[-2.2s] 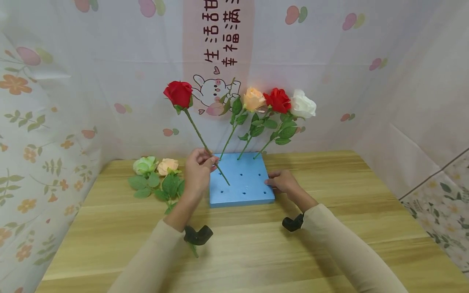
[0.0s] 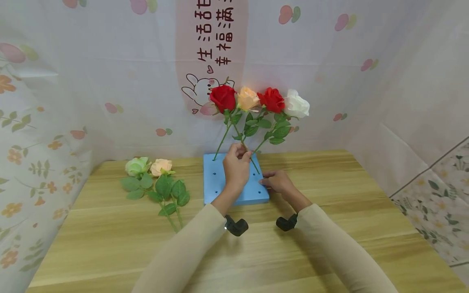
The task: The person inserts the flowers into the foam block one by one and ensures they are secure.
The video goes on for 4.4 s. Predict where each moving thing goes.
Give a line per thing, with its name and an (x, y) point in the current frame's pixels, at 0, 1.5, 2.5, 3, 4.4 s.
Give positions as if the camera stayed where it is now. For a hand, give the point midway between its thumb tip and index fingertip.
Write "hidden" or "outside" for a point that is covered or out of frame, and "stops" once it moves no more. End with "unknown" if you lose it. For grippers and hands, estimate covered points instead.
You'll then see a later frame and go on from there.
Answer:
left hand: (253, 150) (252, 153) (251, 152) (247, 153) (187, 171)

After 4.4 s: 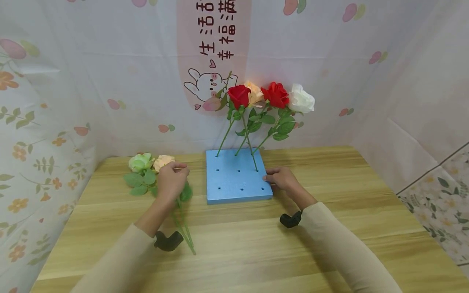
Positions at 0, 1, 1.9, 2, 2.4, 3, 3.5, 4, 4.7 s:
peach rose: (176, 193) (176, 193) (176, 192) (177, 190) (177, 185) (181, 166) (181, 150) (189, 138) (209, 132)
left hand: (190, 168) (176, 187) (177, 199) (177, 197) (179, 190) (183, 169) (188, 157) (195, 143) (216, 136)

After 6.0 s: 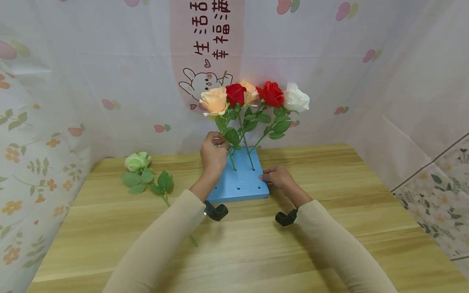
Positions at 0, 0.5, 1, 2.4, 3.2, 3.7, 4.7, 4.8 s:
left hand: (229, 139) (229, 139) (228, 140) (183, 160) (148, 199) (154, 198) (166, 191) (165, 193)

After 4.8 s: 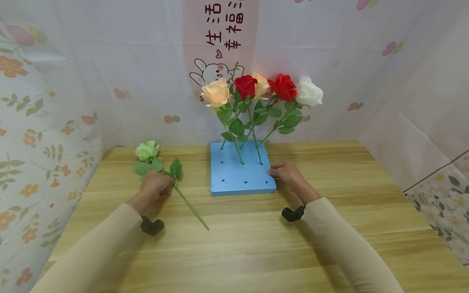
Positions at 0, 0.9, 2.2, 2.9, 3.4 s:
pale green rose: (169, 177) (178, 167) (176, 112) (190, 109) (191, 109)
left hand: (174, 184) (181, 170) (186, 115) (195, 118) (197, 118)

